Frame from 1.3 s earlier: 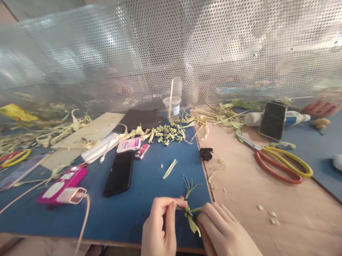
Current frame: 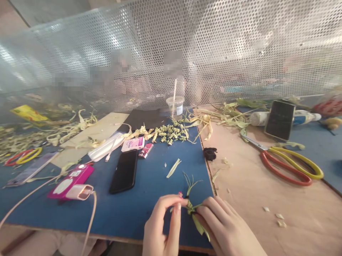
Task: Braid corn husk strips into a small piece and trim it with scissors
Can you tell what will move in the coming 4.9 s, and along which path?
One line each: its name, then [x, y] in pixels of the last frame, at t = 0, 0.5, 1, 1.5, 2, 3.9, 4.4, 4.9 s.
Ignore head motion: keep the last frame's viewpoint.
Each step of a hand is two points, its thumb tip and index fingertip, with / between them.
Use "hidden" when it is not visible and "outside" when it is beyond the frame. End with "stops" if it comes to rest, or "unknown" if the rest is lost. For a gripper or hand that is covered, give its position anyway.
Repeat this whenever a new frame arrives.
left hand: [176, 208]/[182, 205] [186, 222]/[185, 228] [181, 221]/[186, 228] [180, 221]/[186, 230] [179, 222]/[187, 231] unknown
right hand: [204, 217]/[199, 222] [201, 222]/[196, 221] [202, 220]/[194, 215] [206, 217]/[197, 222] [203, 216]/[194, 219] unknown

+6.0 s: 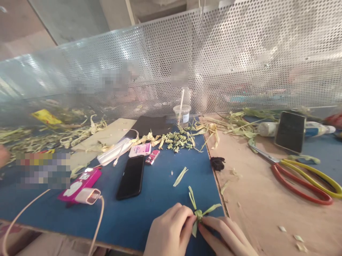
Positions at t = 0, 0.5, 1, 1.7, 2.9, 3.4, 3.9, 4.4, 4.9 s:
braided green corn husk piece: [198, 215] [199, 215] [200, 215] [201, 218] [196, 216] [197, 215] [198, 224] [201, 227] [202, 221]
left hand: [189, 216]/[192, 225] [188, 212]/[193, 213] [194, 216]/[201, 213] [195, 217]/[202, 216] [199, 223]/[197, 209] [197, 225]/[197, 206] [195, 230]/[200, 206] [195, 218]/[195, 223] [188, 215]/[195, 217]

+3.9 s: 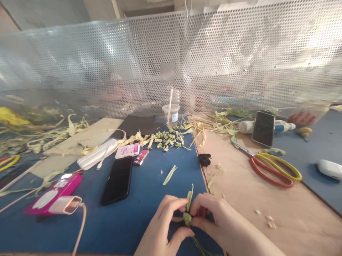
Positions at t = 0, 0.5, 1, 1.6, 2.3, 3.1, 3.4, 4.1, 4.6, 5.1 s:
braided green corn husk piece: [188, 219] [190, 221] [191, 216] [191, 222] [195, 219] [197, 219] [196, 217] [193, 213] [195, 203] [197, 201]
left hand: [184, 225]/[189, 201] [184, 213]/[184, 219] [178, 212]/[184, 212] [183, 212]/[189, 215] [187, 208]/[183, 202] [193, 209]/[195, 205] [192, 207]/[189, 199] [186, 201]/[170, 179] [192, 199]/[187, 179] [191, 189]/[184, 179]
right hand: [195, 221]/[195, 221] [195, 219]/[197, 224] [200, 208]/[199, 216] [198, 209]/[195, 219] [199, 210]/[198, 196] [204, 208]/[203, 199] [203, 209]/[204, 204] [203, 211]/[208, 184] [203, 199]/[200, 170] [202, 196]/[195, 189]

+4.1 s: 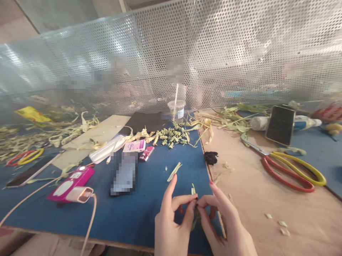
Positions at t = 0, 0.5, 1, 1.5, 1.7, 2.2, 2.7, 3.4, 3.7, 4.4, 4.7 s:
braided green corn husk piece: [196, 212] [198, 202] [200, 200] [202, 205] [203, 207] [204, 210] [205, 210] [205, 218] [207, 220] [209, 224] [210, 228]
left hand: [189, 199]/[174, 176] [195, 198]/[191, 177] [194, 188]/[187, 177] [194, 188]/[190, 185] [195, 189]/[191, 183] [199, 201]/[203, 197] [196, 204]/[205, 196] [197, 203]/[199, 205] [198, 204]/[199, 208] [196, 211]/[211, 208] [198, 218]/[215, 212]
right hand: [207, 210]/[212, 184] [206, 198]/[204, 169] [206, 196]/[199, 188] [207, 196]/[199, 197] [206, 196]/[201, 201] [208, 197]/[206, 206] [208, 197]/[206, 208] [209, 199]/[207, 210] [210, 200]/[210, 210] [211, 203]/[210, 212] [210, 203]/[210, 212]

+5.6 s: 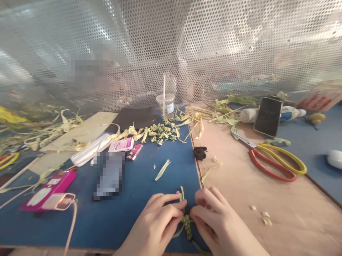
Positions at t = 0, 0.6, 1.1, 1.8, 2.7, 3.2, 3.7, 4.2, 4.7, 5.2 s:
braided green corn husk piece: [187, 225] [190, 224] [179, 215] [190, 182] [188, 184] [183, 170] [180, 165] [182, 167] [181, 167] [180, 169]
left hand: [174, 216]/[182, 218] [172, 219]/[181, 223] [172, 205]/[180, 203] [185, 176]/[182, 188] [182, 177]/[176, 185] [184, 168]/[182, 170] [179, 161]/[176, 163] [182, 162]/[177, 165] [184, 172]/[177, 164] [187, 174]/[177, 166]
right hand: [201, 213]/[198, 226] [208, 213]/[203, 222] [194, 208]/[183, 199] [193, 174]/[196, 182] [195, 175]/[197, 185] [195, 156]/[188, 160] [185, 171]/[184, 178] [183, 174]/[184, 183] [184, 178]/[184, 189] [183, 180]/[184, 192]

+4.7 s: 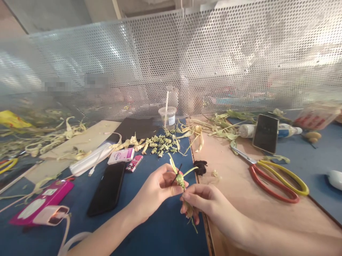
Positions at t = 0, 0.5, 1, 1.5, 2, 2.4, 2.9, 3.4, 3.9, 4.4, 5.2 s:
braided green corn husk piece: [181, 182] [181, 184] [179, 181] [182, 184] [181, 185] [171, 170] [182, 189] stops
left hand: [185, 188]/[178, 179] [188, 190]/[178, 181] [183, 187]/[178, 174] [185, 189]/[182, 180] [185, 188]/[184, 178] [174, 171]/[172, 166] [185, 194]/[186, 187] [111, 170]/[115, 165] [105, 175]/[114, 179] [109, 178]/[117, 191] [179, 184]/[180, 183]
right hand: [184, 194]/[184, 206] [184, 196]/[184, 209] [191, 192]/[186, 209] [190, 191]/[190, 211] [189, 191]/[190, 211] [201, 165]/[192, 169] [225, 148]/[234, 163] [213, 151]/[219, 164] [209, 157]/[216, 170] [208, 161]/[216, 174] [193, 188]/[189, 184]

